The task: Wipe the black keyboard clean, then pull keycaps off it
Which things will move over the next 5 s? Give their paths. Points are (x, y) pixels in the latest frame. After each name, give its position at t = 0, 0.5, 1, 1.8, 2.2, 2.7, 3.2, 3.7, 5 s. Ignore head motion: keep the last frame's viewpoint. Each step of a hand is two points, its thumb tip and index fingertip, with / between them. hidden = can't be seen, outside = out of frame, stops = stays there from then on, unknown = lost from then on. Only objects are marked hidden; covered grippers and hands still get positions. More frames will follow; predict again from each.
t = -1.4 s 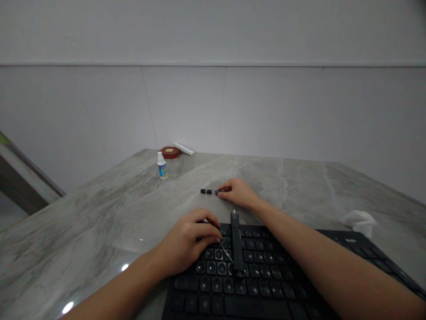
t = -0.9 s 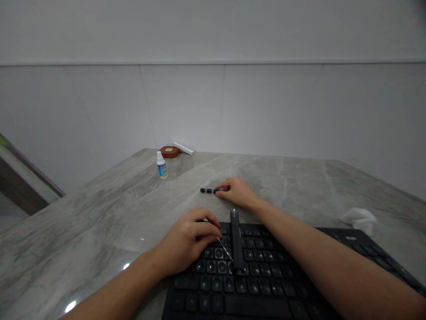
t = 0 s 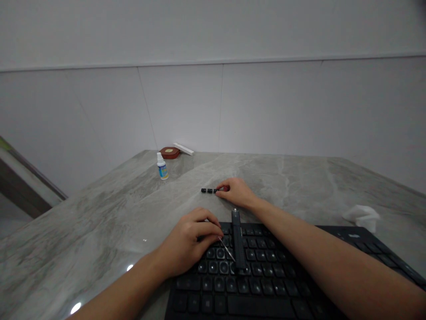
black keycap puller with metal prong: (238, 242) (238, 241) (251, 231) (271, 216) (268, 215) (272, 216) (271, 215) (273, 218) hidden
left hand: (220, 234)/(226, 240) (220, 235)/(226, 240) (212, 218)/(214, 228) (212, 222)/(216, 228) (211, 225)/(223, 230) (219, 232)/(224, 236) (215, 228)/(221, 233) (216, 229)/(225, 234) (205, 233)/(231, 233)
right hand: (217, 193)/(214, 190) (217, 193)/(215, 190) (211, 228)/(211, 211) (228, 226)/(229, 232) (226, 232)/(226, 235) (231, 235)/(224, 235) (229, 231)/(226, 235) (228, 227)/(223, 232) (228, 225)/(222, 228)

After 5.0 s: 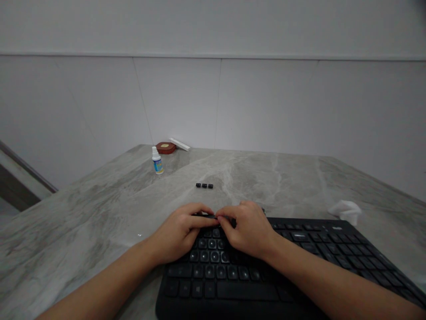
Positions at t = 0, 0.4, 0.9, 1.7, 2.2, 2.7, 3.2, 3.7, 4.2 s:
left hand: (198, 225)/(223, 225) (198, 223)/(219, 226) (197, 223)/(215, 227) (193, 228)/(222, 229) (195, 227)/(223, 227) (198, 223)/(220, 223) (198, 223)/(219, 224) (198, 221)/(214, 227) (198, 222)/(209, 231)
right hand: (220, 218)/(215, 221) (223, 222)/(215, 225) (222, 224)/(210, 221) (222, 225)/(213, 227) (229, 224)/(217, 220) (228, 217)/(217, 215) (226, 220)/(216, 218) (222, 223)/(211, 223) (222, 223)/(211, 225)

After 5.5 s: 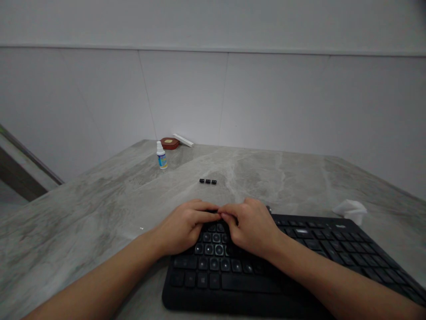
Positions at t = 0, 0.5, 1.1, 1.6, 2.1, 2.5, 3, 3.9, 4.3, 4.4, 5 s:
black keycap puller with metal prong: (268, 210) (264, 205) (259, 199) (256, 198) (263, 205) hidden hidden hidden hidden hidden hidden
left hand: (200, 221)/(226, 220) (202, 220)/(226, 220) (201, 218)/(220, 216) (215, 219)/(222, 217) (214, 216)/(221, 217) (214, 217)/(221, 218) (214, 216)/(220, 216) (216, 214)/(219, 217) stops
right hand: (226, 214)/(219, 216) (226, 216)/(221, 223) (230, 219)/(219, 221) (229, 221)/(217, 221) (226, 218)/(221, 218) (225, 216)/(224, 221) (225, 216)/(223, 220) (223, 216)/(222, 220) (225, 215)/(222, 221) (225, 214)/(223, 221) (225, 214)/(226, 225)

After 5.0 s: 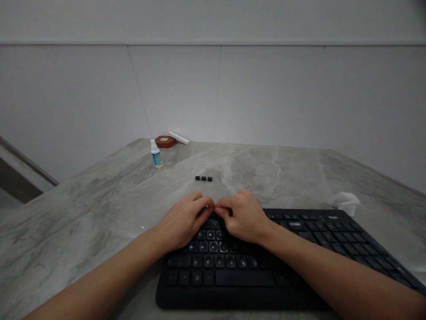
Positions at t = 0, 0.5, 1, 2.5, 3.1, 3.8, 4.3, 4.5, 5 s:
black keycap puller with metal prong: hidden hidden hidden (248, 187) (250, 188) (252, 194) (263, 205) (264, 205) (265, 209)
left hand: (212, 209)/(213, 215) (211, 212)/(216, 216) (211, 209)/(213, 215) (210, 216)/(214, 219) (211, 215)/(216, 218) (210, 213)/(216, 214) (197, 214)/(216, 220) (196, 215)/(217, 221) (192, 218)/(219, 219)
right hand: (220, 210)/(221, 221) (219, 211)/(218, 216) (219, 210)/(217, 217) (219, 213)/(221, 219) (219, 212)/(221, 220) (219, 211)/(221, 217) (223, 219)/(217, 219) (224, 222)/(218, 221) (223, 218)/(215, 221)

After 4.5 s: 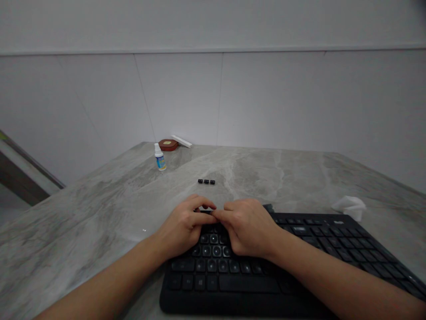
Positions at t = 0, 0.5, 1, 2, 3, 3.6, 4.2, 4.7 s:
black keycap puller with metal prong: (268, 209) (269, 214) (269, 214) (267, 210) (264, 206) (266, 206) (267, 209) (284, 208)
right hand: (227, 226)/(221, 225) (226, 222)/(218, 224) (225, 221)/(217, 224) (223, 221)/(214, 219) (227, 225)/(213, 220) (226, 225)/(214, 219) (226, 225)/(215, 220) (235, 206)/(227, 203)

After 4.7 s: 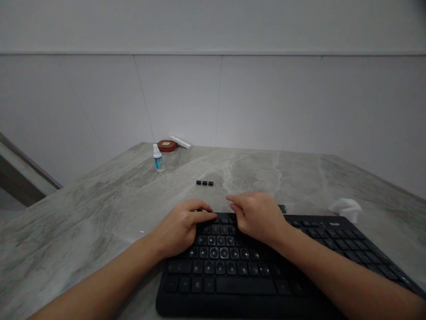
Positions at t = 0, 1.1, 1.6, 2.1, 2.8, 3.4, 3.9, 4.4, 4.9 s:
black keycap puller with metal prong: (282, 210) (251, 196) (252, 194) (245, 191) (236, 190) (256, 204) (270, 219) (262, 211) (259, 206)
left hand: (193, 221)/(219, 219) (211, 216)/(215, 220) (210, 216)/(215, 220) (210, 216)/(215, 221) (200, 216)/(216, 218) (199, 220)/(217, 222) (199, 221)/(218, 223) (200, 219)/(218, 219) (200, 215)/(215, 217)
right hand: (233, 208)/(225, 204) (220, 213)/(215, 219) (225, 215)/(219, 221) (225, 218)/(217, 221) (226, 226)/(219, 226) (211, 232)/(218, 231) (212, 229)/(216, 226) (209, 231)/(213, 221) (220, 222)/(216, 221)

